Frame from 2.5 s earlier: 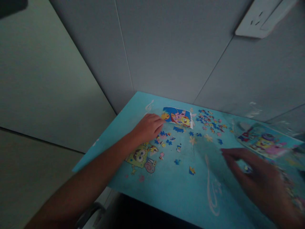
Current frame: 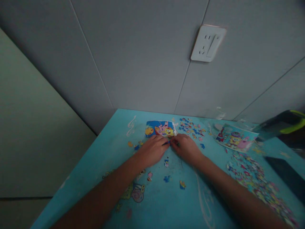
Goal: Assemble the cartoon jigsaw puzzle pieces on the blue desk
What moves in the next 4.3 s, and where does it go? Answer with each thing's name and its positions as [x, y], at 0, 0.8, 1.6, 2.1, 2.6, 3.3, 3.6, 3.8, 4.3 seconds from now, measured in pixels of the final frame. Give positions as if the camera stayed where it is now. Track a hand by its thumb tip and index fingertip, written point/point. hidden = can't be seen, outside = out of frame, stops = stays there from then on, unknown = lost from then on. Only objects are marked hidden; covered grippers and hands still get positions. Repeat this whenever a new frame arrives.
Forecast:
right hand: [174, 143]/[171, 144] [179, 145]/[177, 143] [179, 144]/[177, 142] [176, 144]/[174, 141] [175, 145]/[174, 142] [175, 145]/[173, 143] [175, 145]/[173, 143] [175, 146]/[172, 143] [189, 141]/[186, 138]

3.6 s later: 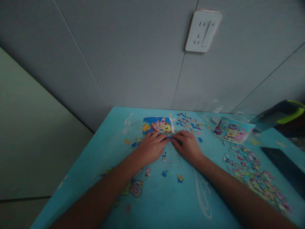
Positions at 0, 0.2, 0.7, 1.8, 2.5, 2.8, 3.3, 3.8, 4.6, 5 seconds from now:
small blue jigsaw piece: hidden hidden [181, 137] [181, 138] [175, 138] stops
right hand: [173, 140]/[171, 138] [173, 141]/[170, 139] [187, 135]/[184, 133] [182, 140]/[179, 134] [175, 141]/[174, 137] [178, 139]/[175, 136] [175, 140]/[172, 137] [177, 140]/[173, 135] [176, 142]/[174, 139] [175, 141]/[173, 139]

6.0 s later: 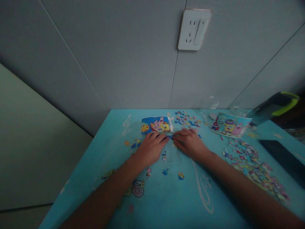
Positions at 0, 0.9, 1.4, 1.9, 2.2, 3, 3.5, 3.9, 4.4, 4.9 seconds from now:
left hand: [162, 145]/[170, 139] [160, 145]/[169, 139] [158, 144]/[168, 138] [157, 143]/[167, 139] [155, 140]/[165, 137] [138, 131]/[146, 129] [130, 134]/[137, 134] [128, 134]/[136, 134] [120, 130]/[126, 128] [134, 140]/[136, 138]
right hand: [175, 141]/[173, 142] [201, 137]/[198, 134] [194, 137]/[193, 137] [194, 137]/[192, 136] [194, 136]/[193, 136] [194, 135]/[193, 136] [169, 179]/[165, 173] [170, 178]/[169, 176] [172, 177]/[169, 174] [170, 175]/[167, 174]

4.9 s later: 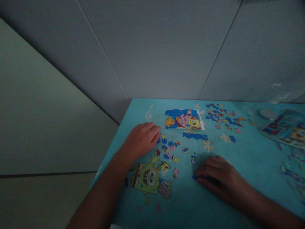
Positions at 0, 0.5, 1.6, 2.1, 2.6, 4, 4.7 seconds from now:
small blue jigsaw piece: [232, 138] [232, 138] [232, 138] [232, 138] [232, 138] [228, 136] [212, 137]
small blue jigsaw piece: [159, 141] [159, 141] [163, 139] [165, 141] [167, 135] hidden hidden
left hand: [158, 134]/[160, 132] [158, 135]/[155, 136] [164, 142]/[163, 139] [165, 141]/[163, 142] [166, 139]/[168, 135] [171, 145]/[176, 140] [174, 145]/[177, 140]
right hand: [200, 180]/[196, 178] [199, 179]/[196, 177] [200, 179]/[196, 177] [199, 179]/[195, 177] [199, 179]/[194, 177] [232, 136]/[224, 131] [215, 137]/[211, 135]

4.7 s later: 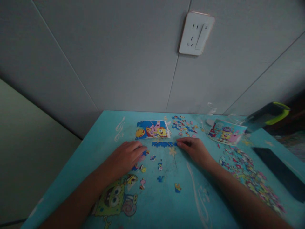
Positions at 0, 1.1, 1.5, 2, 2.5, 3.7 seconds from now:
small blue jigsaw piece: [176, 144] [179, 143] [182, 146] stops
right hand: [178, 144]/[176, 143] [182, 143]/[178, 140] [186, 143]/[180, 140] [181, 148]/[183, 146] [185, 147]/[179, 140] [182, 150]/[178, 147]

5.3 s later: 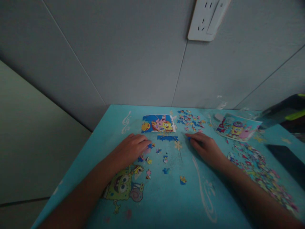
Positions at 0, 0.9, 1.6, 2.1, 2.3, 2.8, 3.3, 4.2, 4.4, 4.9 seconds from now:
small blue jigsaw piece: [189, 138] [190, 137] [192, 135] [192, 137] [191, 137] [189, 140] [187, 140] [176, 161] stops
small blue jigsaw piece: hidden hidden hidden hidden hidden hidden hidden [145, 138] [144, 136] [136, 131]
right hand: [192, 140]/[185, 135] [192, 137]/[192, 138] [194, 136]/[190, 134] [194, 135]/[192, 136] [193, 136]/[192, 137] [193, 139]/[187, 138] [189, 142]/[186, 139] [180, 162]/[174, 161] stops

